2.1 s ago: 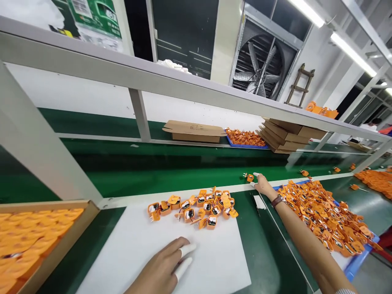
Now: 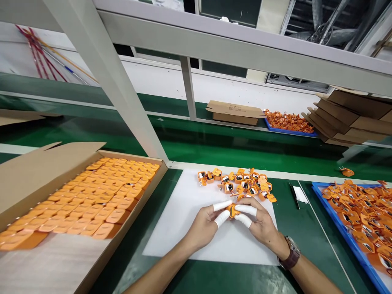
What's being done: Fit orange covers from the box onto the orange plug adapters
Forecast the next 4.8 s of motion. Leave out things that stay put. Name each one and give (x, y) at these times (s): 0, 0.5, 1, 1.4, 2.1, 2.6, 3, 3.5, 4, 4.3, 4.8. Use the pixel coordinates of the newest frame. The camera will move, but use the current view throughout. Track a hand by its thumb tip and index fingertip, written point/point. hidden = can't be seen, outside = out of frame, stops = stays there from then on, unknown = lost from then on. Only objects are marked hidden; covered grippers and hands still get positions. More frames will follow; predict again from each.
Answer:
left hand: (233, 213)/(235, 202) (233, 218)/(236, 205) (234, 222)/(236, 211) (234, 221)/(236, 212) (233, 221)/(234, 208) (234, 218)/(235, 214) (230, 218)/(236, 211) (230, 219)/(234, 210) (231, 218)/(233, 210) (231, 219)/(234, 212) (234, 218)/(233, 209)
right hand: (238, 217)/(234, 208) (237, 220)/(232, 203) (235, 221)/(231, 207) (235, 225)/(230, 206) (236, 218)/(232, 203) (234, 223)/(229, 206) (233, 220)/(228, 206) (230, 220)/(227, 205) (234, 218)/(229, 205) (232, 218)/(228, 205) (234, 220)/(229, 205)

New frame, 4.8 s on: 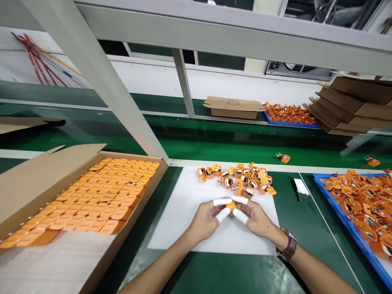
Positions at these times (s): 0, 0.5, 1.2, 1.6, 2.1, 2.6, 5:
orange plug adapter with cover: (232, 207) (229, 207) (230, 208) (231, 205) (228, 206) (230, 207) (231, 215)
left hand: (233, 211)/(233, 203) (230, 209)/(231, 200) (234, 217)/(231, 204) (231, 207)/(231, 200) (228, 204)/(228, 198) (231, 208)/(234, 198) (235, 221)/(236, 210)
right hand: (234, 213)/(228, 199) (234, 218)/(229, 198) (238, 205)/(237, 200) (238, 205)/(240, 202) (235, 212)/(230, 203) (234, 213)/(228, 205) (275, 216)/(260, 214)

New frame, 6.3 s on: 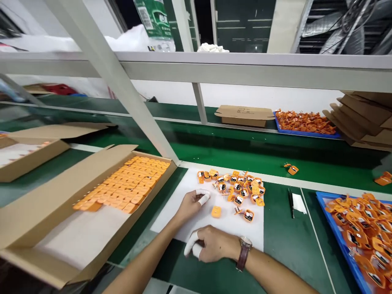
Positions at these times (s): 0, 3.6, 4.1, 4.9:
orange plug adapter: (293, 170) (293, 170) (220, 157) (205, 188)
left hand: (211, 196)/(210, 196) (214, 209)/(210, 219) (209, 215)/(221, 215) (216, 219)/(221, 218)

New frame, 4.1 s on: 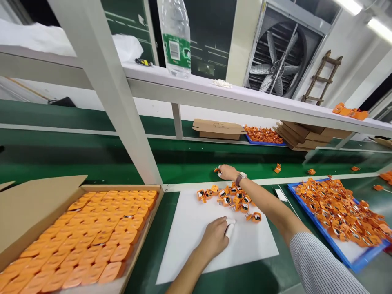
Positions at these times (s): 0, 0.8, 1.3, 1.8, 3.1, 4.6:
orange plug adapter: (255, 217) (255, 217) (255, 217) (256, 214) (251, 208) (251, 208)
orange plug adapter: (218, 171) (211, 206) (212, 201) stops
left hand: (224, 231)/(235, 226) (232, 232)/(234, 230) (207, 223)/(214, 224) (209, 217)/(209, 220) (210, 212)/(209, 215) (213, 222)/(217, 221)
right hand: (220, 175)/(220, 174) (220, 209)/(216, 213) (249, 197)/(245, 195) (264, 224)/(257, 218) (255, 177)/(255, 172) unknown

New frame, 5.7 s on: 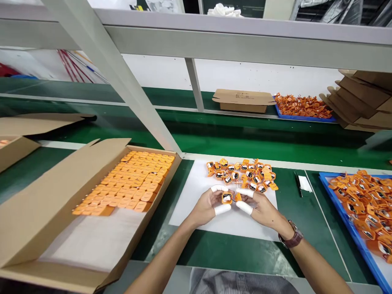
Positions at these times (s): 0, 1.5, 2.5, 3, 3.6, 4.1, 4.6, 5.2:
orange plug adapter with cover: (228, 198) (229, 198) (225, 191) (229, 184) (232, 185) (230, 190) (233, 186) (229, 187)
left hand: (231, 207)/(228, 192) (231, 199)/(229, 193) (227, 206)/(231, 199) (228, 205)/(231, 198) (228, 206)/(231, 200) (225, 206)/(225, 197) (227, 208)/(229, 201) (228, 207)/(229, 202)
right hand: (238, 203)/(235, 189) (236, 208)/(230, 200) (230, 208)/(228, 196) (232, 207)/(229, 193) stops

